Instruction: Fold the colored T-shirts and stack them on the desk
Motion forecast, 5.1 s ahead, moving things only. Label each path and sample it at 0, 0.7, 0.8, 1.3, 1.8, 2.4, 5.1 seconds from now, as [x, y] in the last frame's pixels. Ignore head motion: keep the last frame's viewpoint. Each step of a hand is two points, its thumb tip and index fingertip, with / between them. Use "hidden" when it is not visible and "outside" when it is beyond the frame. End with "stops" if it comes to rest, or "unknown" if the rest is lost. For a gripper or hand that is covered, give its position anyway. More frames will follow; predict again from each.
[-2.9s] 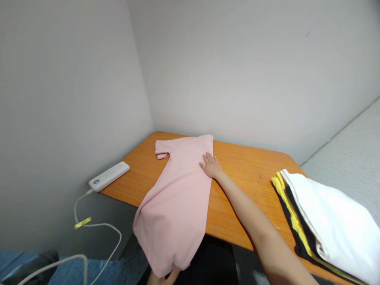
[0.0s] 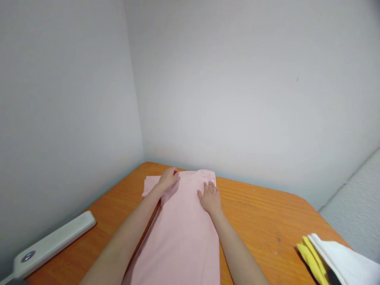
pink T-shirt: [184, 226] [184, 221] [184, 223] [182, 229] [180, 238] [178, 270] [181, 238]
left hand: [178, 173]/[179, 175] [182, 171]/[179, 170] [179, 173]/[175, 171] [161, 172]/[159, 172] [156, 203]/[154, 201] outside unknown
right hand: [199, 191]/[206, 183] [198, 191]/[204, 183] [198, 192]/[204, 183] [198, 193]/[204, 184] [199, 193]/[204, 184] [194, 218]/[195, 204] [172, 211]/[186, 189]

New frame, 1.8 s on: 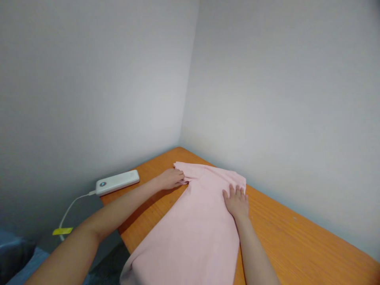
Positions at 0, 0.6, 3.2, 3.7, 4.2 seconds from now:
pink T-shirt: [196, 223] [193, 247] [196, 224] [194, 225] [193, 220]
left hand: [184, 184]/[183, 182] [119, 261]/[116, 256] unknown
right hand: [225, 193]/[232, 186] [219, 213]/[222, 201] [196, 197]/[213, 183] stops

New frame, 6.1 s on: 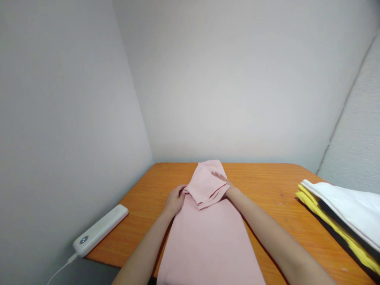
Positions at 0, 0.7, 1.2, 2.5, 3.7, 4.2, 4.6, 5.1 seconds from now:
pink T-shirt: [207, 226] [211, 233] [208, 230] [209, 241] outside outside [214, 216] [215, 214]
left hand: [184, 193]/[188, 187] [183, 192]/[187, 190] [195, 204]/[197, 192] [199, 207]/[200, 192] outside outside unknown
right hand: [211, 184]/[210, 178] [207, 192]/[209, 180] [197, 185]/[200, 175] outside outside outside [237, 190]/[242, 186] [222, 218]/[226, 198]

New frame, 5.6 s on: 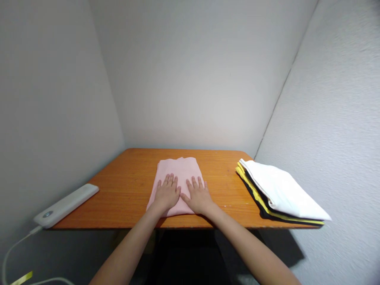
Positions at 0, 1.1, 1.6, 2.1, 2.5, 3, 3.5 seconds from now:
pink T-shirt: [178, 182] [190, 211] [206, 204] [286, 164] [283, 185] [275, 182] [275, 182]
right hand: [180, 194]/[187, 180] [223, 220]/[236, 219] [257, 224]/[259, 225] [358, 189]/[362, 187] outside unknown

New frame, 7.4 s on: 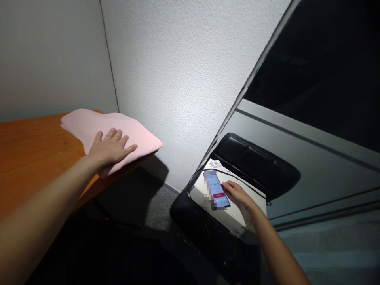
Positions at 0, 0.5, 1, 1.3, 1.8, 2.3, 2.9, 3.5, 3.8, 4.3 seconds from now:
left hand: [135, 146]/[128, 137] [136, 145]/[128, 136] [135, 145]/[128, 136] [135, 145]/[127, 136] [136, 145]/[128, 136] [136, 145]/[128, 136] [136, 146]/[128, 136] [135, 145]/[128, 136] [136, 146]/[129, 136] [102, 147]/[104, 139]
right hand: [223, 182]/[223, 189] [224, 206]/[221, 187] [223, 209]/[222, 187] [221, 208]/[221, 187] [219, 201]/[221, 188] [209, 190]/[222, 186] [210, 189]/[221, 186] [209, 190]/[221, 185] [211, 181]/[225, 173] [159, 148]/[169, 135]

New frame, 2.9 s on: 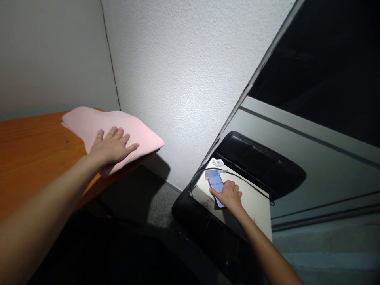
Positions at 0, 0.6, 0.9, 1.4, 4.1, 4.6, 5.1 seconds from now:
left hand: [137, 144]/[129, 135] [137, 144]/[129, 135] [137, 145]/[130, 135] [102, 146]/[105, 138] unknown
right hand: [212, 189]/[224, 186] [211, 189]/[224, 184] [213, 180]/[227, 172] [161, 147]/[171, 133] unknown

